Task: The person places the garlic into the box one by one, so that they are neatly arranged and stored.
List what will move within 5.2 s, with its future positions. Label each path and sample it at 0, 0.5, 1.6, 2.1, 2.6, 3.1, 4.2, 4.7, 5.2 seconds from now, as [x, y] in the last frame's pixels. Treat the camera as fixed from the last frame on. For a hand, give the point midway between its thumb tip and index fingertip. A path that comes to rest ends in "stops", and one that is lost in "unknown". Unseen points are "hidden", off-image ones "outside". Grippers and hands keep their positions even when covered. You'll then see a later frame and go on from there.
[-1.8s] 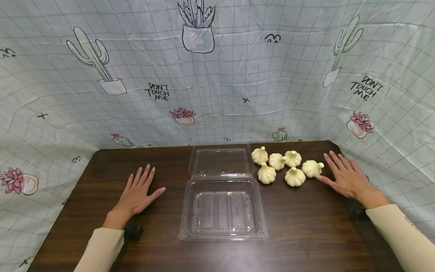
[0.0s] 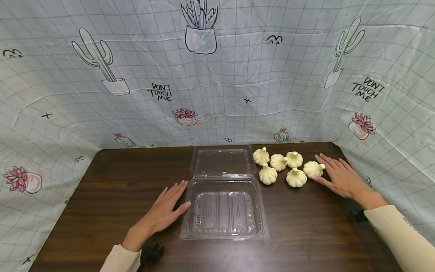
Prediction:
white garlic bulb: [313, 170] [313, 170] [313, 169] [321, 164] [316, 161] [287, 171] [230, 195] [217, 202] [210, 204]
right hand: [314, 167] [313, 168] [313, 168] [319, 161] [315, 160] [288, 168] [229, 192] [217, 199] [210, 201]

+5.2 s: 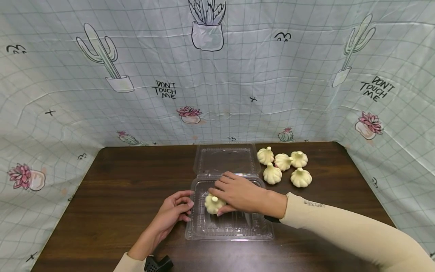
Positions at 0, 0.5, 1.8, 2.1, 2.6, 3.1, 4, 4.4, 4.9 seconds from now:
right hand: [215, 201] [212, 202] [213, 198] [213, 198] [216, 197] [224, 191] [278, 173] [296, 170] [301, 173]

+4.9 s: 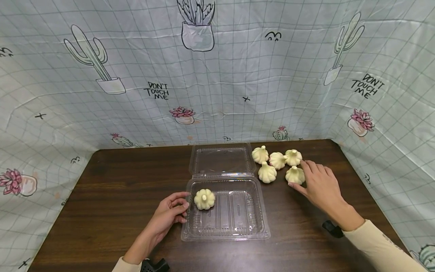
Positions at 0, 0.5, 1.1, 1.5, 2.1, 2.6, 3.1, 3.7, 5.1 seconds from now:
white garlic bulb: [295, 175] [295, 175] [294, 176] [294, 176] [297, 175] [283, 177] [258, 186] [233, 203] [218, 220]
right hand: [295, 172] [295, 174] [294, 173] [294, 174] [296, 174] [281, 175] [257, 185] [234, 201] [219, 219]

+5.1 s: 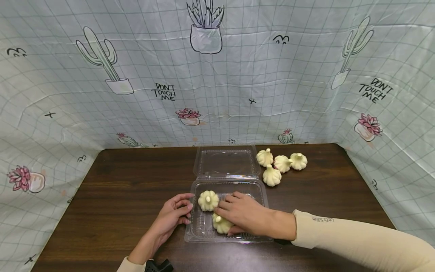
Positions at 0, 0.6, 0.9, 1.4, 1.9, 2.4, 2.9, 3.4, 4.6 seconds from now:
white garlic bulb: [222, 222] [220, 224] [218, 227] [218, 227] [213, 226] [209, 226] stops
right hand: [223, 221] [222, 222] [222, 224] [222, 222] [217, 222] [216, 220] [217, 219] [219, 214] [280, 169]

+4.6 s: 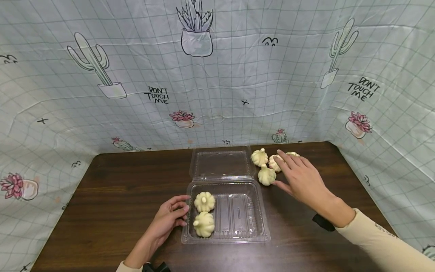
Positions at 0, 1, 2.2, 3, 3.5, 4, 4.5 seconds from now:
white garlic bulb: [293, 156] [293, 156] [293, 156] [295, 161] [301, 163] [295, 168] [274, 180]
right hand: [273, 168] [294, 157] [293, 157] [294, 160] [301, 162] [294, 168] [274, 176]

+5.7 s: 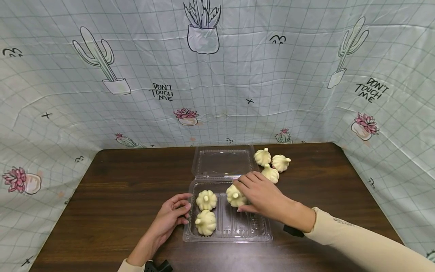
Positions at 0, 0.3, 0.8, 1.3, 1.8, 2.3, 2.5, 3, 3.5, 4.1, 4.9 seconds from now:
white garlic bulb: [237, 196] [234, 196] [230, 199] stops
right hand: [237, 195] [235, 195] [231, 199] [229, 201] [229, 202] [230, 200] [231, 200] [236, 193] [262, 173] [288, 161] [288, 160]

